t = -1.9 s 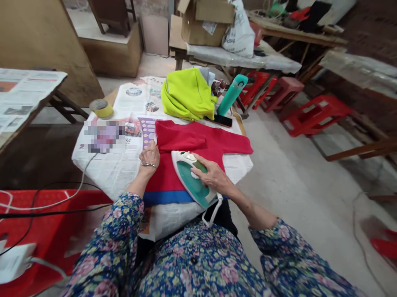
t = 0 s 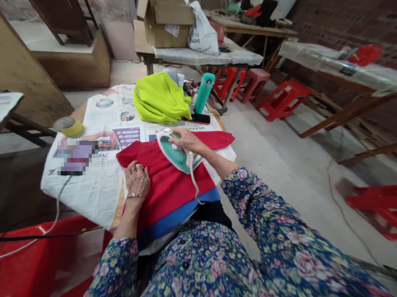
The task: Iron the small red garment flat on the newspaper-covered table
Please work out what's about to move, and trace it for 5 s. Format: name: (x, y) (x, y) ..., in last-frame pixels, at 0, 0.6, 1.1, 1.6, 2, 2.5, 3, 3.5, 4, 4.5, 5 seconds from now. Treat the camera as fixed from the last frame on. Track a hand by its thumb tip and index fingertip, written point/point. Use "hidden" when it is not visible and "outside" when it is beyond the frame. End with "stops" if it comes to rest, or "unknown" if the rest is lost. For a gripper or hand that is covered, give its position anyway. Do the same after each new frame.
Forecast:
green and white iron: (177, 151) (222, 148) (201, 155) (233, 149) (201, 169) (219, 199) (211, 208) (221, 195) (203, 148) (192, 144) (224, 144)
left hand: (144, 169)/(144, 167) (165, 164)/(164, 157) (178, 157)/(178, 148) (178, 157)/(179, 148) (176, 157)/(177, 148) (177, 155)/(178, 147) (176, 155)/(176, 147) (174, 155)/(174, 148) (174, 156)/(174, 147) (174, 158)/(165, 146) (175, 157)/(169, 147)
right hand: (167, 141)/(163, 134) (217, 136)/(217, 128) (197, 144)/(194, 136) (227, 138)/(227, 132) (200, 159)/(198, 146) (218, 193)/(209, 177) (217, 213)/(203, 192) (223, 189)/(216, 170) (199, 142)/(195, 131) (185, 139)/(181, 127) (219, 133)/(219, 128)

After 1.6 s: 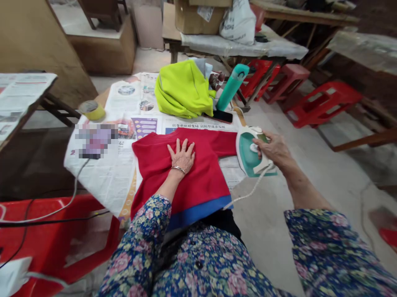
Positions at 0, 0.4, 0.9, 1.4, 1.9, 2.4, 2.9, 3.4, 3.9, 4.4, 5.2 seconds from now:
green and white iron: (254, 153) (216, 170) (232, 206) (222, 214) (236, 202) (221, 148) (210, 141) (244, 146) (237, 151) (213, 139) (215, 169)
left hand: (191, 153)/(193, 143) (189, 152)/(191, 143) (190, 151)/(192, 142) (189, 150)/(190, 142) (187, 150)/(188, 143) (187, 151)/(188, 142) (187, 153)/(179, 140) (188, 153)/(183, 142) (185, 151)/(181, 141) (187, 148)/(183, 139) (179, 135)/(175, 131)
right hand: (250, 140)/(251, 133) (217, 160)/(216, 145) (232, 200)/(223, 179) (228, 221)/(215, 195) (239, 197)/(233, 174) (218, 140)/(214, 128) (203, 135)/(200, 122) (241, 134)/(241, 127) (231, 141)/(231, 129) (209, 126)/(207, 120) (211, 160)/(208, 144)

